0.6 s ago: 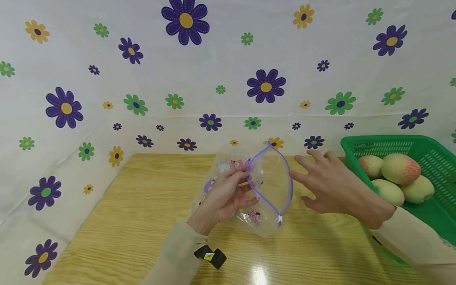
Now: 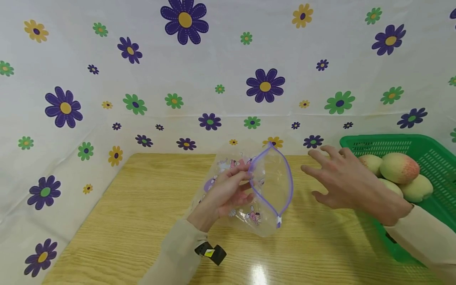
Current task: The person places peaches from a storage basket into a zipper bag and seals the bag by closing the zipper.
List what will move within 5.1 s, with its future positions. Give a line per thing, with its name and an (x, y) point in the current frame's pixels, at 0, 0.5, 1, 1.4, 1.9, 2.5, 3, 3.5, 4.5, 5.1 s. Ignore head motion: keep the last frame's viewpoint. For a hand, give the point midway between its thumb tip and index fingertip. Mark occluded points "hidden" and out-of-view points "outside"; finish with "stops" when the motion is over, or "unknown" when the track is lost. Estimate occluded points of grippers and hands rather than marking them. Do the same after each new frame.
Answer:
right hand: (295, 179) (298, 179) (305, 175) (311, 173) (319, 172) (328, 170) (338, 168) (348, 167) (364, 167) (371, 169)

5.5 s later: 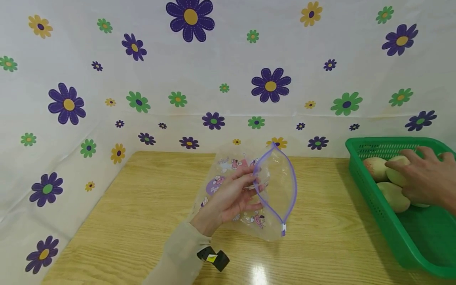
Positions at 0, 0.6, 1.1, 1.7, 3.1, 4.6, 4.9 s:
yellow-pink peach: (403, 171) (402, 171) (402, 171) (405, 171) (403, 168) (399, 163) (397, 162)
right hand: (381, 174) (381, 175) (380, 179) (380, 177) (375, 173) (374, 169) (373, 168)

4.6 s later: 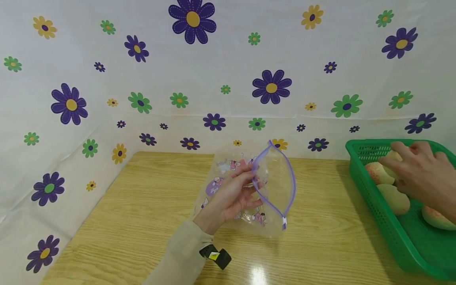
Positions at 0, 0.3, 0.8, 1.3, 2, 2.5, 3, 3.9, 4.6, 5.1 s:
yellow-pink peach: (399, 165) (397, 164) (390, 163) (383, 162) (371, 162) (364, 163) (355, 165) (327, 165) (300, 168) (290, 170)
right hand: (374, 171) (373, 169) (365, 170) (359, 172) (350, 168) (343, 169) (335, 171) (304, 170) (282, 172) (273, 174)

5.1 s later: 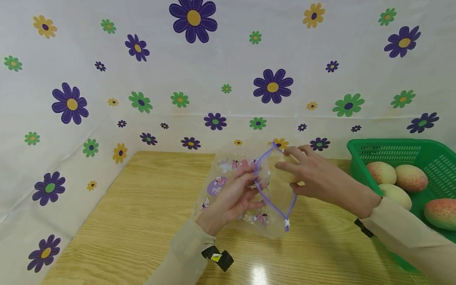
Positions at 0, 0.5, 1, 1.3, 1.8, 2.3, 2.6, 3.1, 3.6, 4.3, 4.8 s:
clear zipper bag with purple zip: (252, 191) (251, 190) (246, 191) (246, 190) (247, 174) (249, 172) (251, 171) (263, 187) (267, 196) (270, 196) (271, 197)
yellow-pink peach: (291, 169) (282, 174) (273, 180) (267, 187) (246, 174) hidden hidden hidden hidden hidden hidden
left hand: (249, 168) (246, 167) (237, 165) (235, 162) (235, 136) (232, 132) (231, 131) (247, 156) (259, 170) (261, 170) (262, 173)
right hand: (274, 174) (267, 176) (261, 183) (263, 184) (267, 168) (267, 168) (269, 166) (275, 181) (284, 188) (293, 186) (300, 185)

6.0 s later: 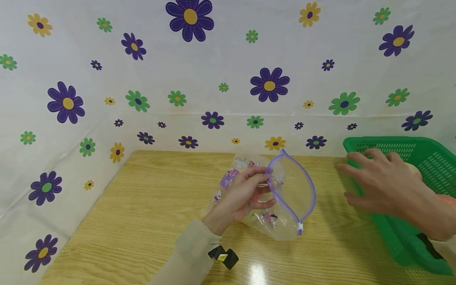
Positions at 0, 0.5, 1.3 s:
right hand: (326, 179) (341, 178) (364, 176)

